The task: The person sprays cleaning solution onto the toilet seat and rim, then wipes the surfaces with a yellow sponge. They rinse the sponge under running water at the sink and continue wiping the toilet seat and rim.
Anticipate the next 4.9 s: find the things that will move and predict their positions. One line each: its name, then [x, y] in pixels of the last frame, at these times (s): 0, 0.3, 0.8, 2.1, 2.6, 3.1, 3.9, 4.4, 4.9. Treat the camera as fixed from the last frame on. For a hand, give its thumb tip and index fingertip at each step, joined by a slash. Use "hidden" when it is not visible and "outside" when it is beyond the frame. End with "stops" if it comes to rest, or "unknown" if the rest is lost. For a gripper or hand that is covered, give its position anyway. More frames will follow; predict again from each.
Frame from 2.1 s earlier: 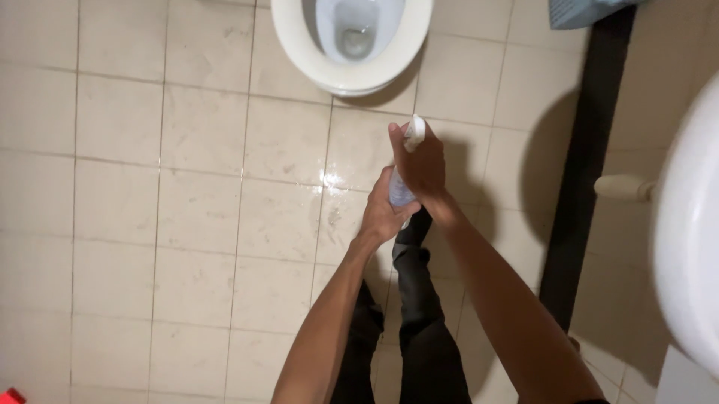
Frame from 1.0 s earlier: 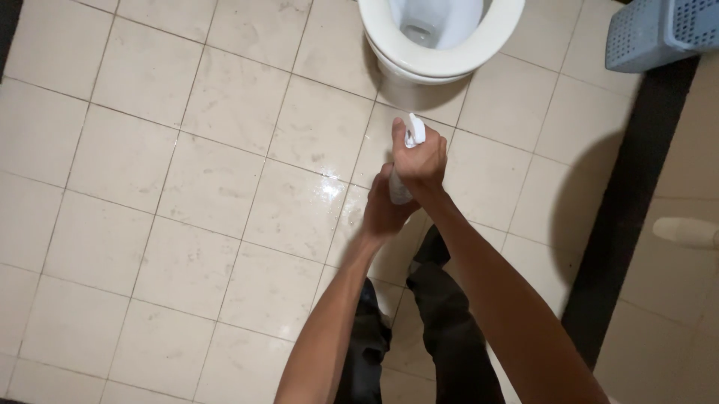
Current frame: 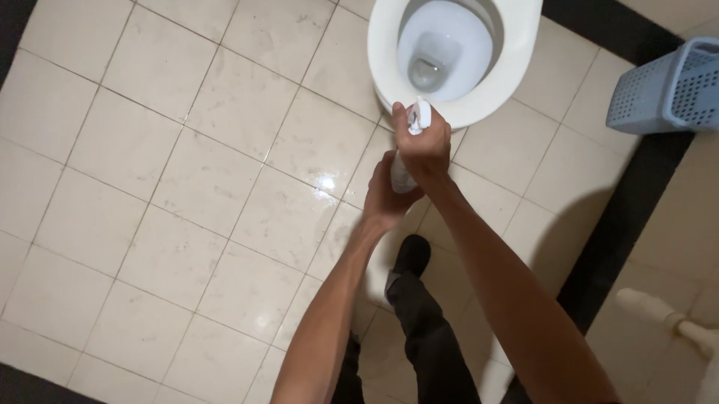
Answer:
clear spray bottle with white trigger: [409, 150] [433, 120] [466, 93] outside outside [699, 81] hidden hidden hidden
left hand: [427, 188]/[405, 155] [449, 167]/[424, 121] [475, 138]/[460, 98] [608, 55]/outside [579, 109]/[581, 15] [618, 199]/[650, 86] unknown
right hand: [396, 107]/[406, 119] [424, 71]/[429, 86] [461, 35]/[463, 54] outside outside [716, 73]/outside unknown

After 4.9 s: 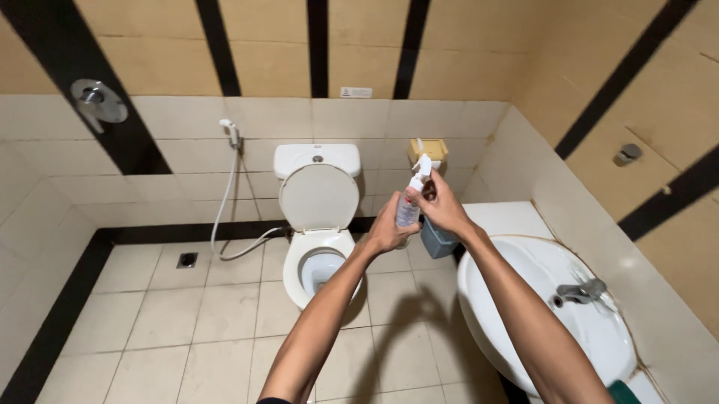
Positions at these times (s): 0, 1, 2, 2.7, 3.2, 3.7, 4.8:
clear spray bottle with white trigger: [412, 195] [669, 283] [695, 335] [700, 363] [665, 341] [651, 334] [646, 336]
left hand: [418, 227]/[407, 201] [671, 314]/[649, 283] [679, 354]/[674, 327] [686, 373]/[685, 342] [643, 351]/[643, 331] [631, 346]/[635, 324] [640, 347]/[630, 331]
right hand: [409, 191]/[414, 170] [671, 269]/[674, 251] [705, 327]/[714, 303] [703, 354]/[695, 342] [668, 339]/[668, 331] [655, 334]/[660, 318] [647, 337]/[652, 324]

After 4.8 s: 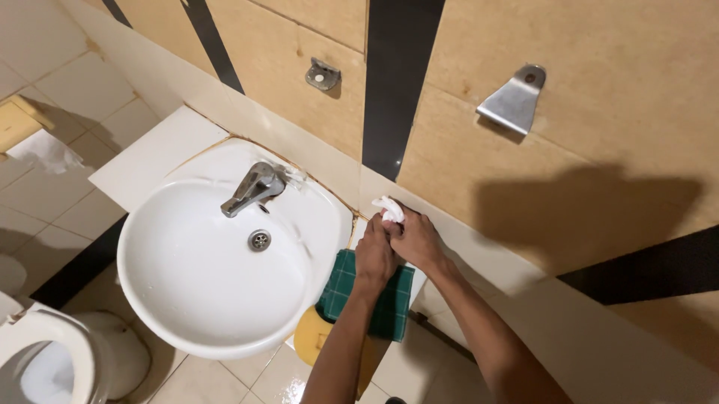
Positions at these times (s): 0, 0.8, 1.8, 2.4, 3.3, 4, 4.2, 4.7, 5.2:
clear spray bottle with white trigger: [388, 221] [385, 224] [380, 227] [382, 233] [381, 256] stops
left hand: [396, 230]/[383, 216] [391, 233]/[379, 224] [391, 245]/[375, 229] [384, 257]/[373, 232] [370, 281]/[350, 246] [339, 326]/[331, 285] [337, 327]/[332, 287] [334, 330]/[330, 288] [328, 318]/[328, 290]
right hand: [387, 223]/[387, 202] [381, 227]/[383, 204] [381, 233]/[381, 208] [383, 239]/[387, 221] [377, 268]/[410, 224] [357, 345]/[377, 296] [353, 348]/[368, 294] stops

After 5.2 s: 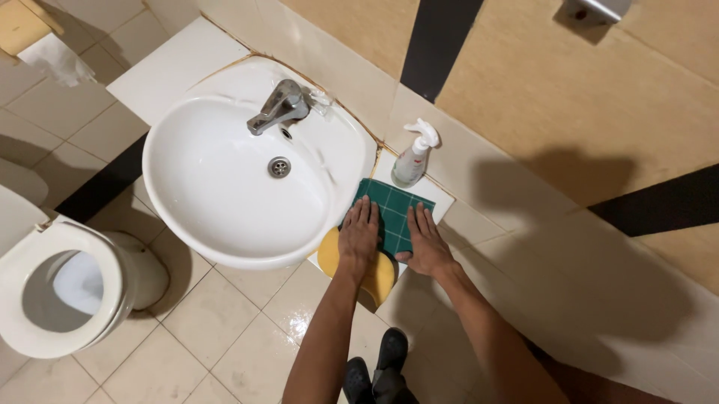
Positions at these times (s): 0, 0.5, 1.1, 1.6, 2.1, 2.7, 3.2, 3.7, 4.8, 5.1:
left hand: [372, 228]/[373, 201] [368, 225]/[368, 203] [363, 237]/[363, 212] [338, 302]/[314, 268] outside outside outside outside [322, 299]/[316, 257] [354, 292]/[351, 245]
right hand: [398, 259]/[412, 208] [391, 258]/[410, 210] [387, 270]/[408, 220] [373, 304]/[378, 248] outside/[255, 368] outside outside outside/[54, 390] [394, 309]/[418, 259] [395, 303]/[415, 252]

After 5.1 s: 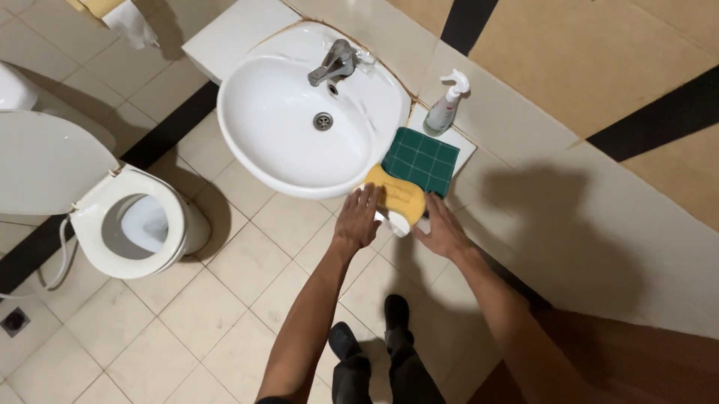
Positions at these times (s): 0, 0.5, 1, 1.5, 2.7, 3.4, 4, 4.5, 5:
yellow sponge: [395, 195] [386, 201] [333, 193] [195, 258] [69, 275] [26, 223] [2, 185] [9, 169] outside
left hand: [378, 223]/[376, 186] [376, 228]/[374, 189] [316, 225]/[300, 179] [174, 319]/[123, 290] outside outside outside outside outside
right hand: [412, 229]/[428, 190] [395, 223]/[406, 187] [348, 215]/[340, 175] [191, 306]/[160, 256] [42, 283]/outside outside outside outside outside

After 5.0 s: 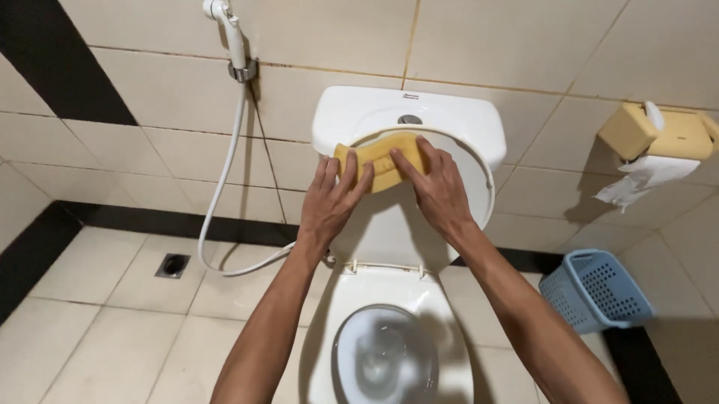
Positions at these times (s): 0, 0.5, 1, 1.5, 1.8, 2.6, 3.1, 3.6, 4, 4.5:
yellow sponge: [382, 160] [435, 159] [395, 168] [377, 190] [432, 186] [384, 184] [355, 203] [430, 204] [447, 216] [363, 226]
left hand: [351, 185]/[367, 161] [408, 187]/[418, 163] [370, 184]/[382, 162] [355, 223]/[365, 193] [406, 218]/[416, 190] [361, 198]/[372, 176] [337, 228]/[341, 203] [411, 222]/[416, 203] [428, 228]/[438, 212] [341, 245]/[355, 223]
right hand: [422, 179]/[394, 150] [472, 179]/[450, 154] [412, 197]/[409, 167] [415, 202]/[389, 185] [463, 200]/[443, 179] [401, 214]/[400, 184] [392, 216]/[366, 199] [466, 220]/[445, 199] [459, 245]/[464, 218] [386, 247]/[378, 226]

